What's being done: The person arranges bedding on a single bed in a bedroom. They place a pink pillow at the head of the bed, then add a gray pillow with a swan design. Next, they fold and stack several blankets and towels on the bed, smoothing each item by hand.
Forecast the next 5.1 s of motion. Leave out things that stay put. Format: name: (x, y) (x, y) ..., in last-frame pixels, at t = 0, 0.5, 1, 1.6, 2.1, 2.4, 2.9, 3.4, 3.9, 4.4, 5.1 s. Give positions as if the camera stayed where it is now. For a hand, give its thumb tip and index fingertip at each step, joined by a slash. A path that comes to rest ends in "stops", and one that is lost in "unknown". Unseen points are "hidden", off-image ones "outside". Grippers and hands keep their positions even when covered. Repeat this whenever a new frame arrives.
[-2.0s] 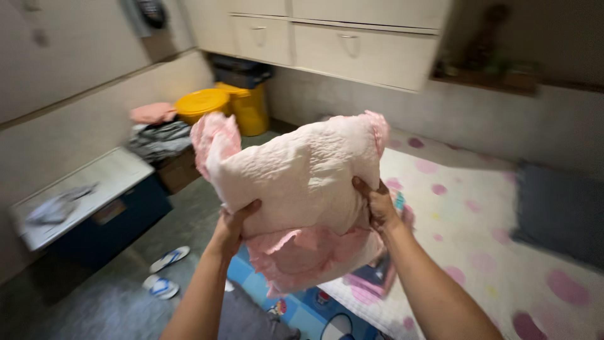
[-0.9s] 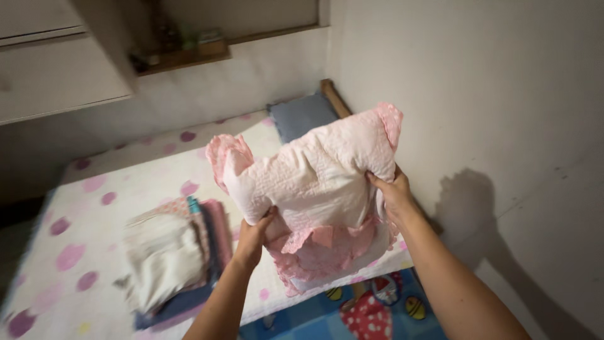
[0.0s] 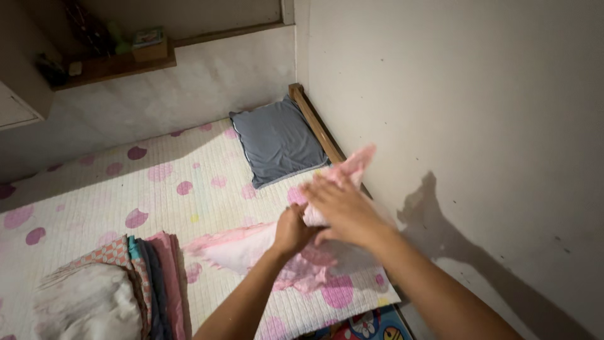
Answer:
pink ruffled pillow with heart: (297, 244) (308, 245) (301, 234) (292, 192) (313, 204) (312, 207) (314, 205) (313, 181) (312, 201) (311, 209) (312, 210)
left hand: (326, 232)/(312, 206) (300, 217)/(298, 203) (276, 224)/(271, 227) (296, 158)/(288, 148) (296, 229)/(285, 220) (298, 251)/(281, 248) (306, 236)/(300, 252) (307, 211)/(299, 218) (288, 245)/(279, 262) (287, 260)/(284, 268) (271, 198)/(264, 207)
right hand: (322, 238)/(307, 184) (319, 231)/(320, 215) (314, 217)/(310, 209) (331, 224)/(339, 213) (350, 204)/(354, 192) (345, 205)/(347, 194) (342, 213)/(354, 206) (342, 183)/(347, 178) (348, 216)/(355, 208) (350, 225)/(359, 216) (325, 173)/(333, 168)

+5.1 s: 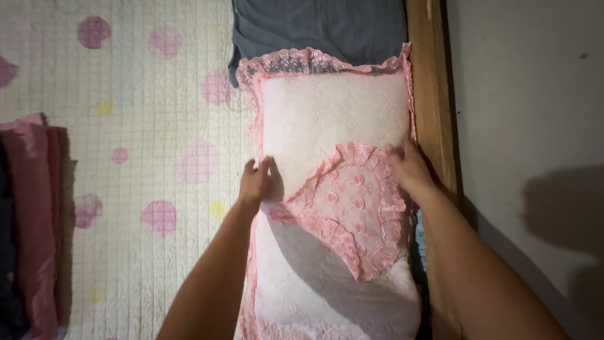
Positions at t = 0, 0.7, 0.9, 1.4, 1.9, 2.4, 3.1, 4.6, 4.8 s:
pink ruffled pillow with heart: (335, 206) (339, 192) (342, 195) (343, 190) (334, 199) (331, 205) (339, 156) (329, 161) (333, 180)
left hand: (268, 159)/(254, 160) (283, 122)/(247, 104) (346, 133)/(336, 96) (339, 112)/(329, 81) (332, 178)/(330, 151) (289, 249)/(296, 224) (296, 249)/(264, 243) (275, 235)/(250, 226) (289, 235)/(265, 207)
right hand: (388, 147)/(407, 134) (399, 114)/(421, 86) (348, 121)/(348, 91) (337, 104)/(343, 72) (339, 166)/(349, 139) (303, 273)/(304, 243) (390, 241)/(417, 218) (400, 231)/(417, 208) (381, 225)/(383, 201)

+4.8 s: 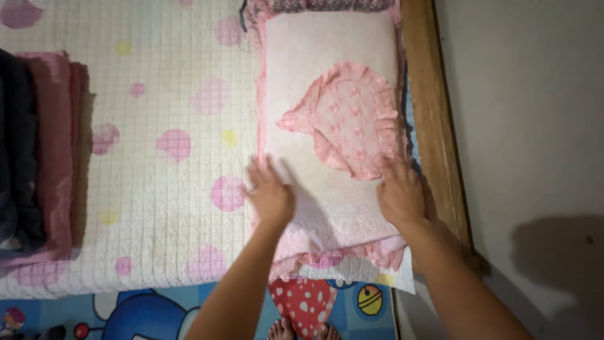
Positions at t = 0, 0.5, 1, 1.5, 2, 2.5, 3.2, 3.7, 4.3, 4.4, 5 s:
pink ruffled pillow with heart: (335, 130) (341, 134) (337, 160) (337, 160) (343, 175) (342, 171) (342, 170) (333, 165) (319, 159) (340, 174) (340, 174)
left hand: (287, 184)/(265, 153) (322, 158)/(303, 131) (307, 156)/(286, 133) (339, 106)/(334, 77) (332, 110)/(325, 82) (320, 103)/(282, 71) (337, 159)/(326, 128) (307, 181)/(304, 150) (297, 218)/(284, 172) (309, 235)/(288, 181) outside/(324, 256)
right hand: (381, 181)/(385, 157) (330, 204)/(326, 182) (376, 156)/(387, 132) (342, 104)/(345, 74) (340, 102)/(349, 74) (370, 99)/(400, 72) (337, 135)/(346, 105) (318, 183)/(329, 149) (322, 222)/(322, 177) (328, 232)/(332, 182) (392, 305)/(429, 212)

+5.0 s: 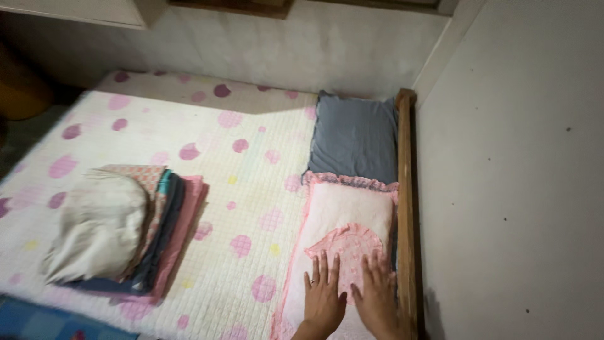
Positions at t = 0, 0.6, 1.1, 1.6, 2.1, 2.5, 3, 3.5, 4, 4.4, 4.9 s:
left hand: (345, 296)/(335, 256) (363, 308)/(340, 258) (351, 303)/(315, 255) (256, 306)/(196, 270) outside outside outside outside outside outside outside
right hand: (353, 286)/(365, 254) (365, 288)/(391, 254) (353, 277)/(378, 239) (276, 269)/(300, 225) (108, 321)/(133, 258) outside outside outside outside outside outside

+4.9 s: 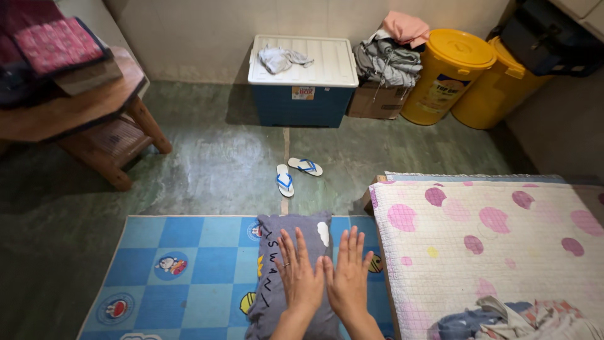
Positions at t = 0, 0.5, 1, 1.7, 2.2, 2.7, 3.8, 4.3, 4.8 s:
gray pillow with swan lettering: (295, 279) (295, 279) (295, 279) (295, 279) (299, 284) (302, 285) (313, 270) (341, 280) (381, 288)
left hand: (321, 257)/(294, 229) (308, 242)/(287, 221) (306, 257)/(290, 239) (294, 272)/(281, 261) (282, 266)/(262, 273) (280, 263)/(277, 269) (280, 247)/(276, 256) (298, 243)/(286, 247) (329, 241)/(319, 248)
right hand: (326, 258)/(347, 232) (314, 245)/(326, 223) (308, 257)/(318, 239) (312, 272)/(321, 260) (319, 267)/(335, 270) (323, 265)/(329, 269) (354, 256)/(360, 261) (393, 261)/(392, 265) (441, 269)/(435, 269)

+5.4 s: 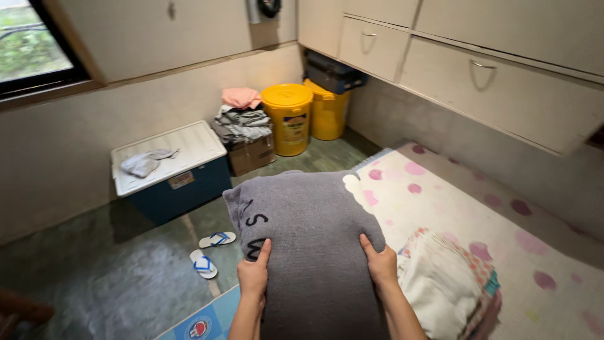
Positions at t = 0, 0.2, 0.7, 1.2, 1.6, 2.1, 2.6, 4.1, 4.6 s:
gray pillow with swan lettering: (313, 264) (319, 263) (348, 271) (413, 292) (503, 327) outside outside outside outside
left hand: (266, 242)/(267, 254) (278, 237)/(279, 245) (311, 235)/(309, 236) (376, 245)/(369, 245) (455, 272)/(440, 269) outside/(535, 334) outside outside outside
right hand: (361, 235)/(362, 237) (375, 240)/(379, 240) (414, 263)/(419, 264) (492, 302)/(494, 305) outside outside outside outside outside

